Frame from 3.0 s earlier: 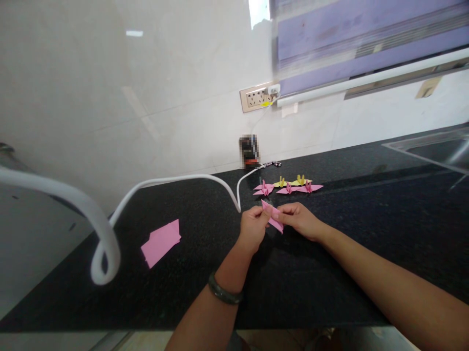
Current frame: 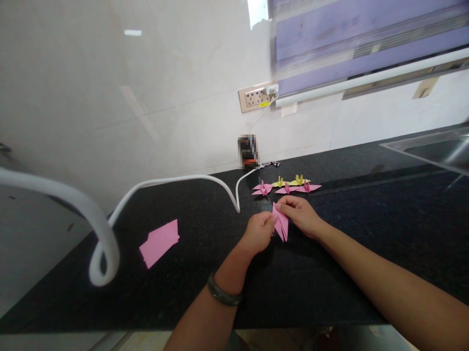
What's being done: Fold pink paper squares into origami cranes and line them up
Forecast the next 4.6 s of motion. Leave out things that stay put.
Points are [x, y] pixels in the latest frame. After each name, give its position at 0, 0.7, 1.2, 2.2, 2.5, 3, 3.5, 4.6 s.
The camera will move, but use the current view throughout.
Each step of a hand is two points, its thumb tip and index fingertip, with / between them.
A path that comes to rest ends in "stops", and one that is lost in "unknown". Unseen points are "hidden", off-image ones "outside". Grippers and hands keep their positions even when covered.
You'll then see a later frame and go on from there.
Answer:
partly folded pink origami paper: [281, 221] [279, 225] [280, 226] [277, 220] [271, 218] [268, 213] stops
left hand: [277, 217]/[276, 228] [279, 220]/[275, 226] [280, 219]/[275, 228] [277, 216]/[275, 225] [269, 209]/[270, 220] [261, 205]/[269, 214] [264, 206]/[268, 213] [270, 208]/[269, 208]
right hand: [279, 206]/[282, 212] [275, 212]/[277, 215] [275, 210]/[278, 215] [280, 206]/[273, 201] [280, 212]/[275, 194] [277, 211]/[272, 210] [276, 212]/[276, 215] [278, 209]/[277, 214]

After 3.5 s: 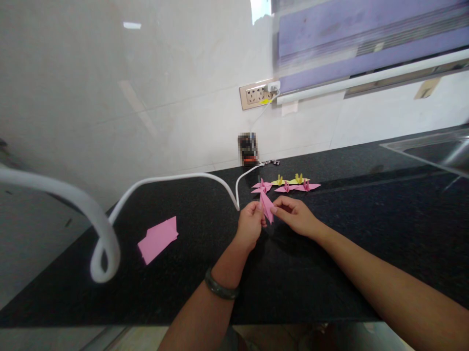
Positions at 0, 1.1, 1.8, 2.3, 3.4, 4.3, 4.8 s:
partly folded pink origami paper: [267, 208] [268, 208] [272, 205] [272, 206] [269, 213] [270, 218] [270, 218]
left hand: [263, 204]/[266, 211] [269, 207]/[268, 207] [272, 212]/[274, 205] [272, 211]/[273, 205] [270, 210]/[270, 207] [269, 212]/[271, 211] [269, 212]/[271, 213]

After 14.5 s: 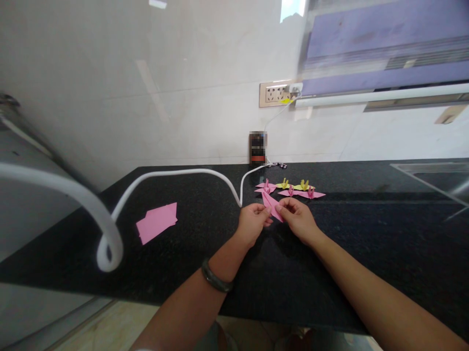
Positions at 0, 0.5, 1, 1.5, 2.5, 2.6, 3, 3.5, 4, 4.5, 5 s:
partly folded pink origami paper: [272, 207] [271, 207] [268, 209] [267, 208] [269, 208] [268, 207] [259, 202] [259, 204] [264, 207] stops
left hand: [272, 209]/[270, 212] [274, 210]/[273, 212] [273, 210]/[275, 211] [271, 207]/[273, 212] [271, 210]/[273, 218] [272, 210]/[272, 218] [264, 202]/[268, 206] [264, 200]/[266, 205] [269, 203]/[268, 205] [269, 203]/[272, 207] [264, 200]/[270, 206]
right hand: [278, 207]/[279, 209] [278, 208]/[276, 208] [279, 209]/[275, 209] [276, 212]/[271, 210] [275, 212]/[275, 210] [274, 213]/[275, 211] [267, 219]/[263, 203] [272, 214]/[266, 204] [274, 210]/[273, 215] stops

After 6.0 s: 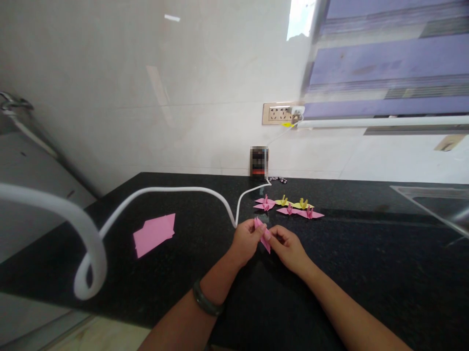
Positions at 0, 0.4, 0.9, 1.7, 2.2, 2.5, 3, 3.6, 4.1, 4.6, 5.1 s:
partly folded pink origami paper: [263, 234] [262, 235] [263, 231] [270, 223] [272, 224] [269, 226] [272, 232] [267, 229] [267, 233] [273, 231] [270, 228]
left hand: [265, 226]/[266, 232] [264, 227]/[265, 236] [266, 226]/[267, 233] [267, 232]/[273, 225] [270, 232]/[275, 227] [267, 227]/[270, 225] [270, 230]/[271, 232] [265, 227]/[265, 233] [267, 228]/[267, 237] [271, 232]/[272, 238] [269, 233]/[272, 234]
right hand: [269, 236]/[268, 242] [268, 237]/[271, 246] [271, 235]/[270, 241] [274, 229]/[273, 234] [275, 230]/[270, 233] [275, 227]/[273, 222] [275, 230]/[273, 234] [271, 232]/[269, 238] [272, 234]/[274, 245] [278, 229]/[279, 241] [276, 231]/[274, 229]

